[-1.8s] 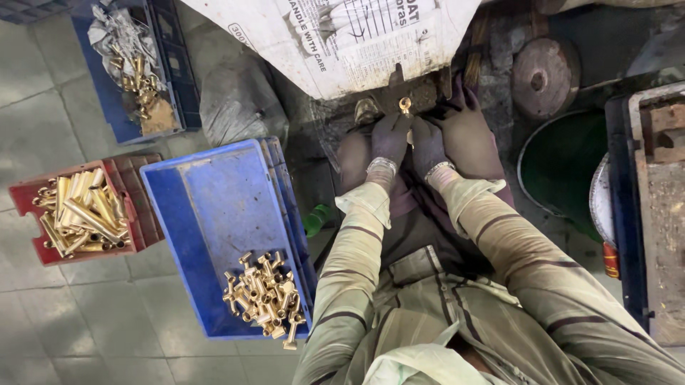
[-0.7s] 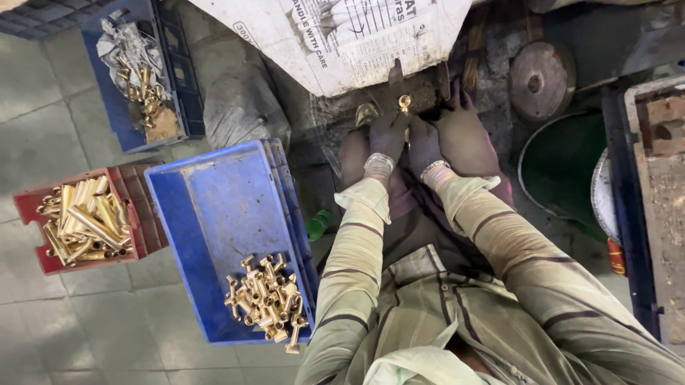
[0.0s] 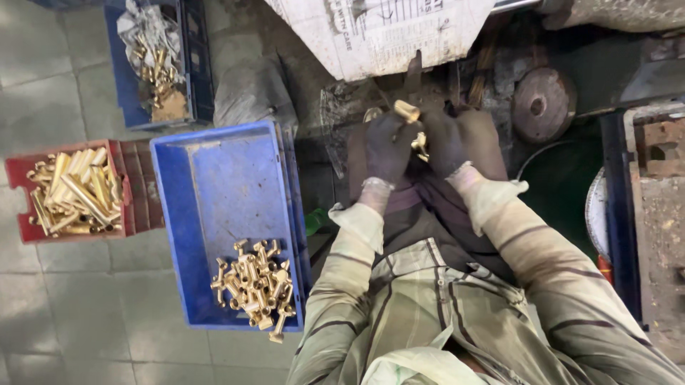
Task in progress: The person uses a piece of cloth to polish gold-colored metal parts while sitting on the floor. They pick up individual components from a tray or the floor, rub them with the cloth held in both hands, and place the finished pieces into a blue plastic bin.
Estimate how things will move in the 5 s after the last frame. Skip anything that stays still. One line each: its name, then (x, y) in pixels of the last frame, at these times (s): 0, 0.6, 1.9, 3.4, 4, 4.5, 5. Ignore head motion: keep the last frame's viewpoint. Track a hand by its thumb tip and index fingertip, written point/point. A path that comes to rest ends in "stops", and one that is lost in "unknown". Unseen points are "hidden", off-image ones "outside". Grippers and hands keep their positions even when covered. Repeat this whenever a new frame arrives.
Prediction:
brass cross-shaped fitting: (414, 130) (435, 152) (435, 139) (406, 128) (410, 117) (410, 129) (411, 122)
small gray polishing cloth: hidden hidden (359, 129) (384, 111) (388, 109) (391, 108) hidden
left hand: (417, 124)/(411, 120) (448, 160)/(429, 148) (376, 142)/(349, 114) (396, 112)/(391, 104) (399, 108)/(402, 108) (401, 111)/(399, 102) (401, 111)/(405, 113)
right hand: (421, 126)/(418, 111) (421, 175)/(421, 145) (413, 162)/(425, 135) (394, 139)/(394, 124) (401, 135)/(402, 125) (396, 140)/(396, 120) (402, 135)/(405, 126)

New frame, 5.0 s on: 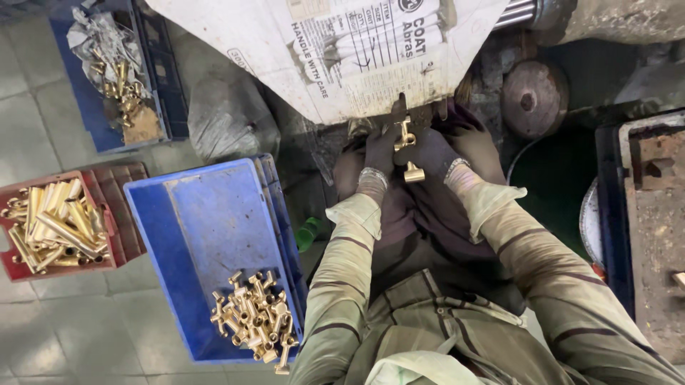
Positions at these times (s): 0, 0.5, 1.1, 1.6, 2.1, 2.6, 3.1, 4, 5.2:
brass cross-shaped fitting: (407, 139) (407, 146) (424, 178) (413, 150) (398, 135) (400, 139) (404, 147) (400, 130) (405, 141)
small gray polishing cloth: hidden hidden (363, 141) (387, 137) (386, 133) (384, 129) (384, 126) hidden hidden
left hand: (395, 126)/(399, 126) (395, 132)/(399, 124) (365, 154)/(377, 143) (399, 141)/(384, 119) (392, 127)/(376, 109) (390, 123)/(394, 121) (396, 125)/(390, 116) (396, 124)/(399, 115) (397, 129)/(397, 118)
right hand: (398, 158)/(401, 147) (396, 162)/(397, 147) (415, 201)/(413, 178) (404, 173)/(400, 138) (397, 144)/(401, 125) (389, 161)/(390, 144) (390, 163)/(398, 143) (391, 150)/(393, 137) (398, 158)/(408, 143)

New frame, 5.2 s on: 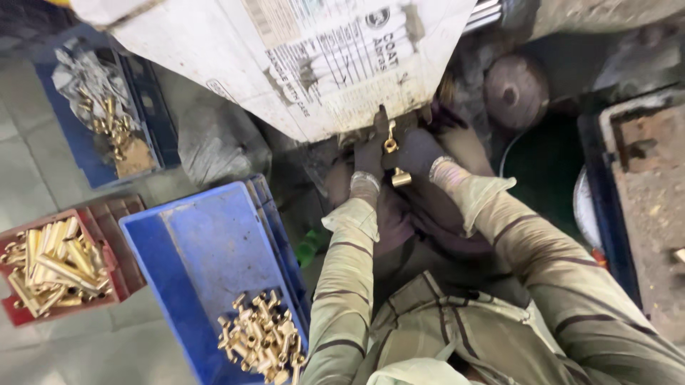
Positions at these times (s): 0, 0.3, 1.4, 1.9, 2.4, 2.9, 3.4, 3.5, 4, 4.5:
brass cross-shaped fitting: (392, 145) (395, 166) (395, 275) (401, 281) (382, 188) (377, 146) (375, 157) (368, 159) (364, 161) (366, 147)
small gray polishing cloth: hidden hidden (406, 230) (408, 245) (376, 164) (370, 149) (366, 137) (361, 136) (361, 134) hidden
left hand: (383, 135)/(383, 124) (385, 146)/(388, 137) (425, 242)/(410, 215) (428, 254)/(410, 228) (389, 165)/(374, 147) (382, 137)/(370, 131) (377, 135)/(370, 130) (372, 134)/(367, 130) (371, 134)/(372, 131) (372, 128)/(377, 127)
right hand: (385, 162)/(394, 148) (386, 174)/(387, 154) (408, 216)/(425, 210) (414, 226)/(427, 210) (392, 184)/(382, 158) (383, 149)/(377, 130) (378, 169)/(378, 142) (372, 173)/(368, 144) (376, 177)/(367, 152) (378, 161)/(371, 148)

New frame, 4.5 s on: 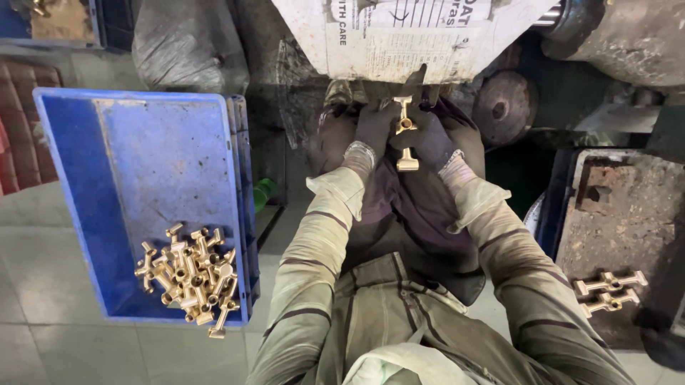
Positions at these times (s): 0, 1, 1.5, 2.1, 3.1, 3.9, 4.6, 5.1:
brass cross-shaped fitting: (406, 125) (401, 115) (502, 208) (649, 311) (598, 250) (667, 241) stops
small gray polishing cloth: hidden hidden (377, 151) (393, 178) (417, 181) (400, 143) hidden hidden
small dark lump of polishing compound: (594, 194) (594, 194) (594, 194) (594, 194) hidden (542, 150) hidden hidden
left hand: (397, 105)/(400, 105) (392, 102)/(393, 103) (381, 148)/(382, 139) (403, 167)/(404, 169) (423, 177)/(426, 160) (398, 155)/(410, 147) (414, 117)/(418, 127) (418, 117)/(417, 116)
right hand: (396, 142)/(392, 126) (392, 131)/(391, 121) (483, 220)/(489, 183) (636, 312)/(645, 293) (589, 243)/(597, 250) (529, 161)/(571, 133) (424, 117)/(439, 99) (432, 110)/(449, 99)

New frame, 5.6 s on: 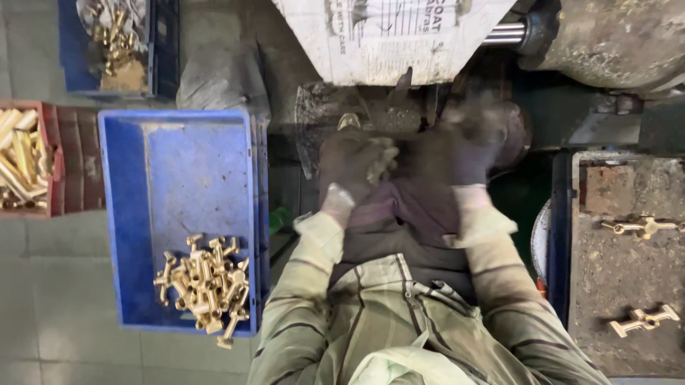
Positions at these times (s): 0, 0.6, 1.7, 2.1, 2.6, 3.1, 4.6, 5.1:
brass cross-shaped fitting: hidden hidden (164, 265) (168, 256) (376, 186) (455, 167) (388, 118) (388, 119)
small gray polishing cloth: (382, 160) (234, 242) hidden hidden hidden (360, 178) hidden hidden
left hand: (383, 150)/(386, 148) (216, 225)/(222, 219) (198, 277)/(177, 283) (181, 270)/(172, 272) (353, 200)/(351, 179) (375, 184)/(369, 169) (381, 123)/(387, 119) (382, 125)/(389, 123)
right hand: (448, 122)/(474, 106) (581, 195)/(622, 181) (453, 160)/(474, 141) (448, 157)/(462, 138) (400, 193)/(395, 173) (459, 166)/(443, 160) (388, 122)/(394, 115) (388, 121)/(397, 120)

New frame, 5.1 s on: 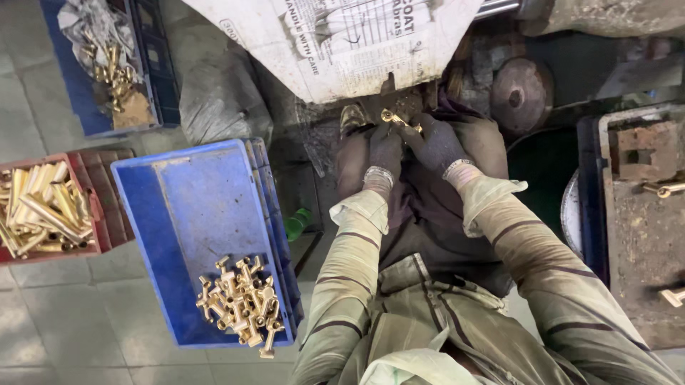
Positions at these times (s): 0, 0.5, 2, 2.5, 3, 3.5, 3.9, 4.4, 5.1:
brass cross-shaped fitting: (402, 122) (394, 120) (397, 127) (403, 120) (396, 123) (400, 125) (402, 120) (394, 122) (438, 186)
left hand: (398, 128)/(404, 125) (387, 137)/(389, 122) (398, 128)/(399, 128) (402, 123)/(404, 124) (395, 128)/(396, 125) (398, 126)/(400, 129) (400, 122)/(402, 122) (394, 127)/(396, 126) (443, 202)/(432, 189)
right hand: (402, 128)/(411, 124) (396, 127)/(401, 116) (402, 130)/(397, 127) (410, 121)/(400, 125) (401, 129)/(397, 129) (405, 131)/(399, 129) (406, 127)/(402, 124) (399, 134)/(395, 122) (423, 175)/(428, 149)

